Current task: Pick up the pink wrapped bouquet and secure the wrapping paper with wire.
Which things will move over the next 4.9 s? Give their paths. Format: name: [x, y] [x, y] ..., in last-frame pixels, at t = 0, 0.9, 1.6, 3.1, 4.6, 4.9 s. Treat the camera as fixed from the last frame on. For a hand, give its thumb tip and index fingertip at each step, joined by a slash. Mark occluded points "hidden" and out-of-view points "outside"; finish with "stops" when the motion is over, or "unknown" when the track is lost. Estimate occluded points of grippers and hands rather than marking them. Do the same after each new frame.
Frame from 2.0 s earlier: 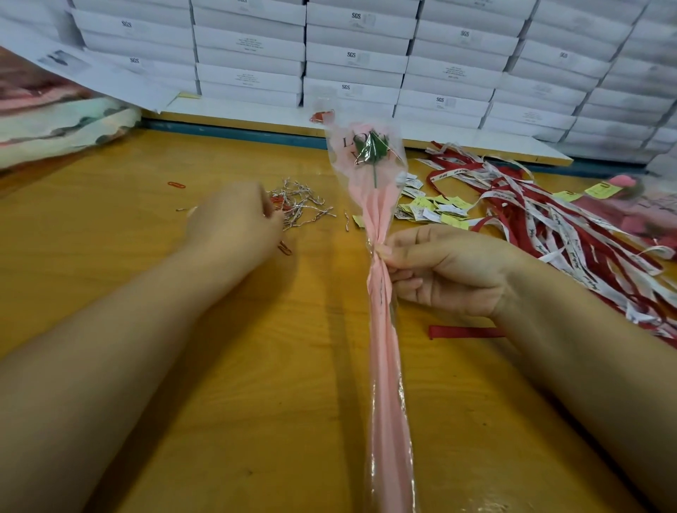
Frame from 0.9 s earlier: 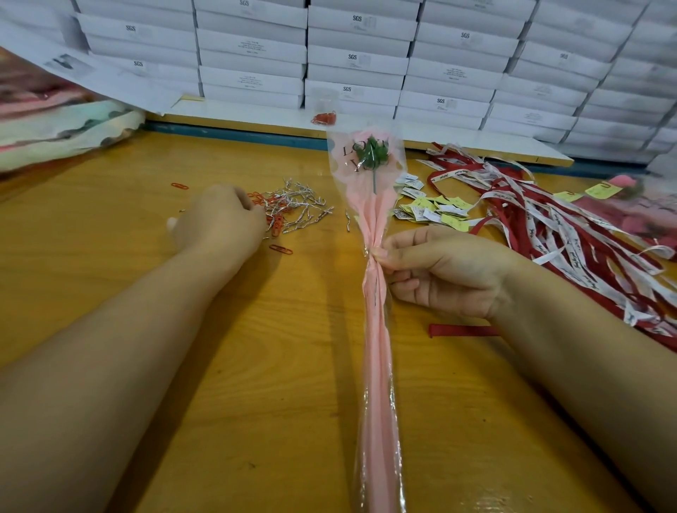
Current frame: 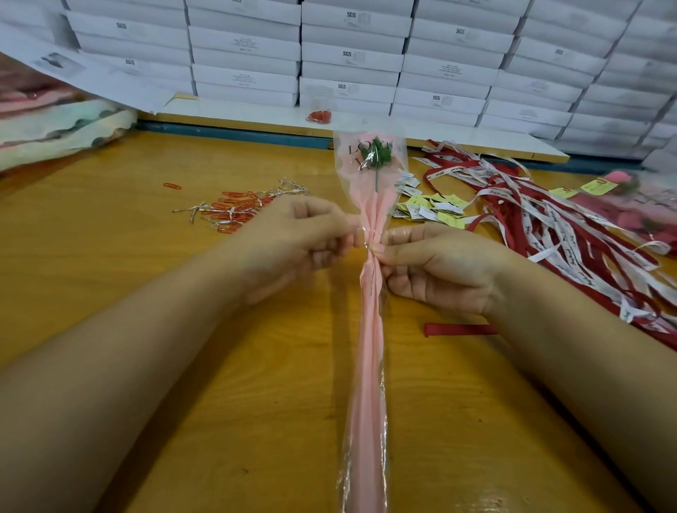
pink wrapped rose bouquet: [371, 286] [368, 288] [368, 289] [364, 291] [386, 278] [384, 273]
silver wire twist tie: [363, 233] [385, 241] [380, 241] [364, 253] [379, 237] [376, 232]
left hand: [366, 227]/[361, 248] [372, 238]/[355, 257] [372, 254]/[373, 255] [373, 253]/[376, 251] [377, 243]/[397, 239] [373, 236]/[391, 239]
right hand: [370, 256]/[362, 257] [368, 258]/[355, 256] [369, 262]/[356, 261] [379, 258]/[357, 260] [363, 249]/[343, 225] [360, 242]/[348, 253]

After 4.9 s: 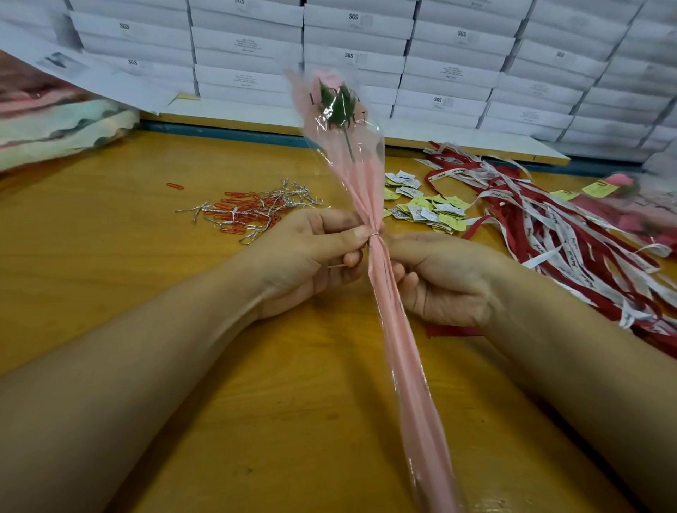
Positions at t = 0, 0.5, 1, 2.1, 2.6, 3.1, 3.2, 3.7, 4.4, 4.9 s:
pink wrapped rose bouquet: [383, 275] [365, 275] [365, 275] [388, 278] [382, 277] [385, 281] [388, 280] [396, 281] [405, 278] [405, 277]
left hand: [372, 238]/[391, 241] [364, 232]/[384, 236] [365, 238]/[380, 235] [369, 243]/[378, 243] [374, 237]/[367, 254] [372, 241]/[374, 259] [365, 233]/[363, 236] [372, 237]/[374, 225] [370, 225]/[377, 228] [376, 232]/[391, 233]
right hand: [359, 243]/[347, 255] [366, 238]/[354, 251] [359, 234]/[361, 233] [365, 222]/[367, 214] [357, 232]/[353, 215] [359, 237]/[359, 220] [364, 227]/[365, 215] [371, 226]/[369, 209] [373, 221]/[368, 203] [368, 219]/[361, 201]

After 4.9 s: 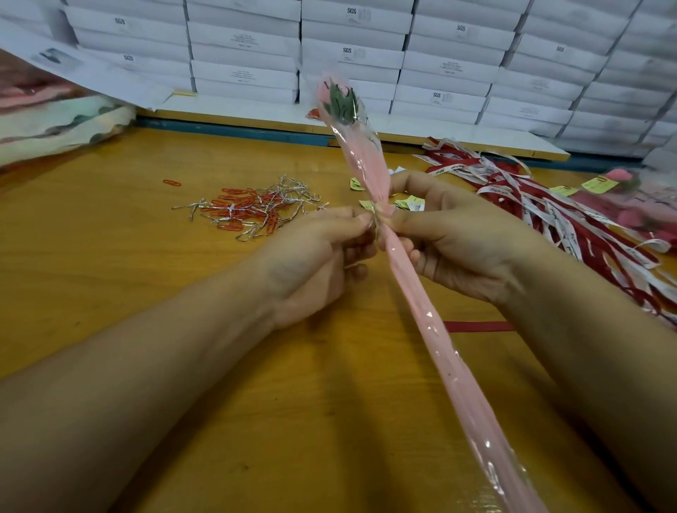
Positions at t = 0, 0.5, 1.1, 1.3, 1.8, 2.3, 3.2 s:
pink wrapped rose bouquet: [404, 271] [406, 271] [389, 270] [386, 269] [383, 273] [373, 282] [370, 286]
silver wire twist tie: [377, 218] [384, 218] [377, 221] [372, 224] [376, 232] [373, 243] hidden
left hand: [374, 225]/[389, 227] [378, 226]/[386, 209] [369, 222]/[382, 231] [364, 231]/[377, 245] [368, 235]/[391, 242] [376, 251]/[391, 253] [373, 252]/[362, 231]
right hand: [366, 212]/[359, 194] [375, 208]/[368, 191] [368, 214]/[365, 200] [365, 215]/[363, 202] [368, 223]/[365, 209] [361, 229]/[361, 237] [364, 247]/[374, 253]

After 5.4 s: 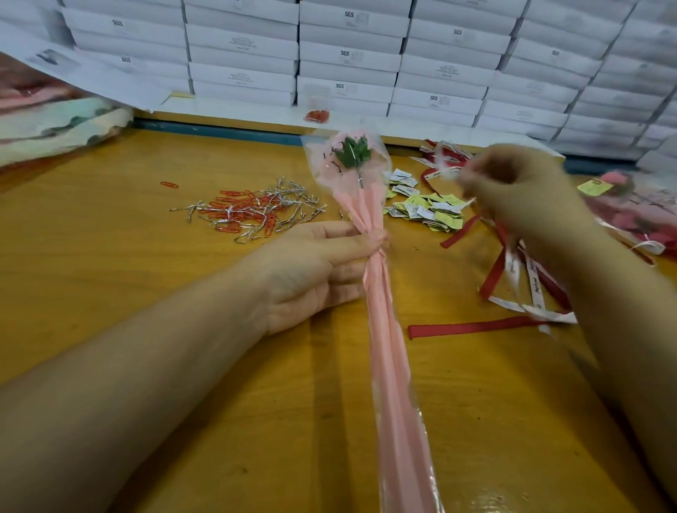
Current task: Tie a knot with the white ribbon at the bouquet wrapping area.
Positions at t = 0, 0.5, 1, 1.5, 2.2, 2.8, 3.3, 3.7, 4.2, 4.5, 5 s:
pink wrapped rose bouquet: [378, 291] [373, 292] [373, 299] [380, 298] [386, 299] [401, 307] [391, 307] [382, 310] stops
white printed ribbon: [457, 180] [388, 257] [423, 279] [389, 257] [392, 267] [362, 259] [361, 272] [395, 269] [387, 270] [390, 260] [388, 251]
left hand: [386, 240]/[392, 245] [384, 251]/[397, 243] [384, 253]/[392, 248] [389, 248]/[401, 246] [379, 247]/[365, 271] [327, 217]/[331, 237] [332, 195]/[332, 175] [400, 281]/[393, 257] [349, 258]/[359, 248] [352, 252]/[354, 260] [364, 253]/[346, 261]
right hand: [458, 165]/[457, 172] [382, 264]/[383, 254] [484, 286]/[461, 230] [382, 251]/[383, 270] [380, 262]/[377, 278] [375, 277]/[386, 281] [370, 273]/[372, 284] [391, 258]/[380, 261] [407, 277]/[400, 271] [415, 225]/[390, 230] [504, 106]/[439, 119]

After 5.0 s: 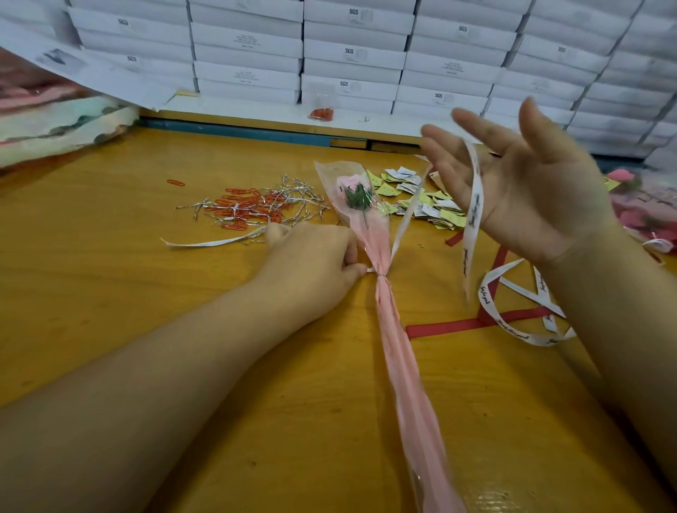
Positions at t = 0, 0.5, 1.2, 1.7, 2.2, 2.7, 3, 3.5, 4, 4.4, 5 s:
white printed ribbon: [396, 249] [399, 260] [397, 259] [391, 274] [391, 246] [367, 248] [364, 246] [365, 247] [376, 230] [373, 238] [369, 234]
left hand: [371, 251]/[353, 259] [367, 252]/[361, 248] [347, 235]/[342, 245] [366, 244]/[359, 245] [359, 220]/[335, 204] [362, 213]/[361, 208] [362, 221]/[359, 215] [369, 251]/[380, 250] [365, 232]/[384, 228] [363, 224]/[375, 221] [363, 220]/[375, 209]
right hand: [514, 102]/[448, 116] [466, 188]/[483, 164] [416, 242]/[409, 253] [397, 246]/[383, 240] [392, 218]/[396, 205] [367, 233]/[366, 236] [369, 239]/[365, 218] [370, 238]/[364, 217] [381, 239]/[371, 221] [378, 240]/[381, 233] [362, 242]/[370, 243]

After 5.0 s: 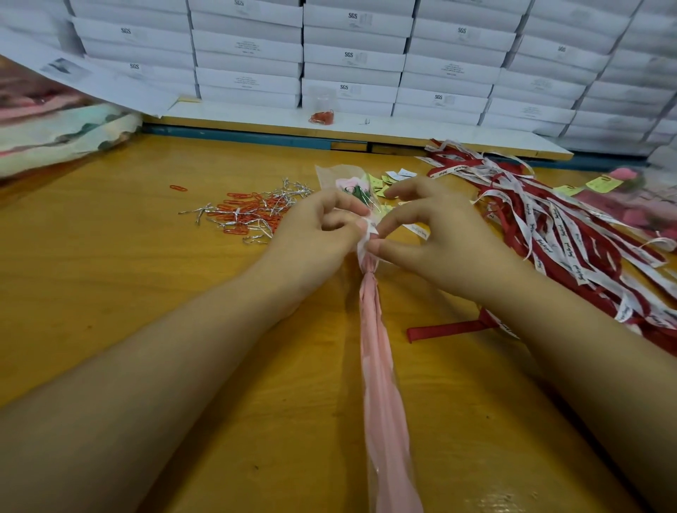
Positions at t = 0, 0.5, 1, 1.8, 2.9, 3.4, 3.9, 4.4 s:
pink wrapped rose bouquet: [370, 311] [370, 311] [370, 311] [370, 311] [348, 306] [348, 306] [345, 305] [352, 300]
white printed ribbon: [368, 235] [375, 230] [373, 217] [387, 226] [404, 214] [374, 230] [360, 229] [360, 235]
left hand: [362, 221]/[374, 210] [364, 220]/[376, 207] [351, 204]/[354, 203] [292, 162]/[309, 177] [367, 220]/[368, 245] [367, 227]/[362, 252] [366, 223]/[359, 249] [351, 216]/[345, 243]
right hand: [361, 244]/[369, 244] [363, 245]/[373, 249] [435, 168]/[441, 185] [456, 148]/[429, 164] [448, 149]/[427, 157] [378, 228]/[359, 205] [363, 230]/[368, 231] [366, 227]/[366, 237]

